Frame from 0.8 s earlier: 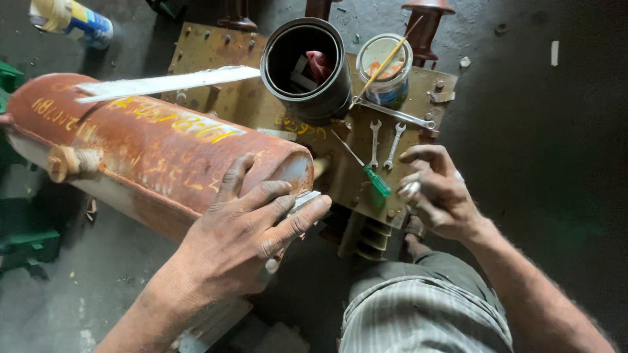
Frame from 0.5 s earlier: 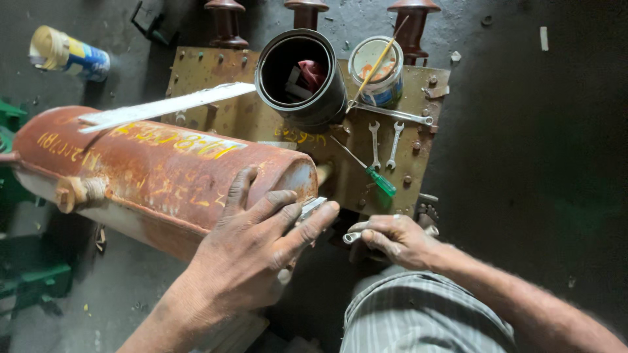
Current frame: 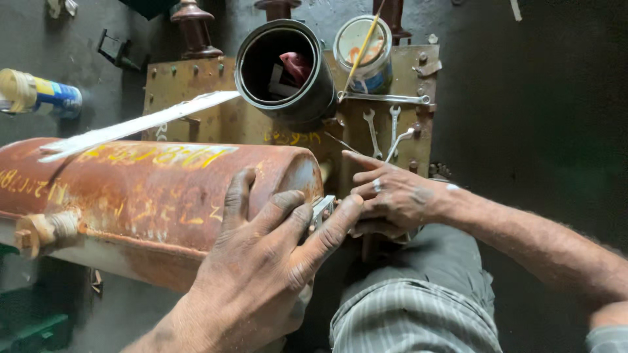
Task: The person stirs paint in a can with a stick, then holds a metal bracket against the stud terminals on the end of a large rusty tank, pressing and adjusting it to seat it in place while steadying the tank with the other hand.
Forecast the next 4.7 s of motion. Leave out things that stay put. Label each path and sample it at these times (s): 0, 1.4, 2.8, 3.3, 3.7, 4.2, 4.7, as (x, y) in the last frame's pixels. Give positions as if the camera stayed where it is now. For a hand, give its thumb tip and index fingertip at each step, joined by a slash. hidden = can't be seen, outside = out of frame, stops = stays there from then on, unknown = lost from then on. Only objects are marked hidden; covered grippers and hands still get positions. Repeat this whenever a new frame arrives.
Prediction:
long silver ring spanner: (380, 177) (404, 280) (364, 194) (366, 178) (358, 177) (356, 222) (354, 269)
left hand: (302, 274)/(354, 189) (304, 271)/(348, 199) (311, 262)/(345, 193) (318, 257)/(348, 203) (320, 254)/(352, 207) (316, 259)/(354, 189) (320, 257)/(363, 162)
right hand: (360, 232)/(361, 224) (411, 325)/(404, 314) (358, 217)/(357, 195) (358, 207)/(353, 189) (358, 200)/(349, 188) (351, 223)/(356, 198) (369, 310)/(352, 309)

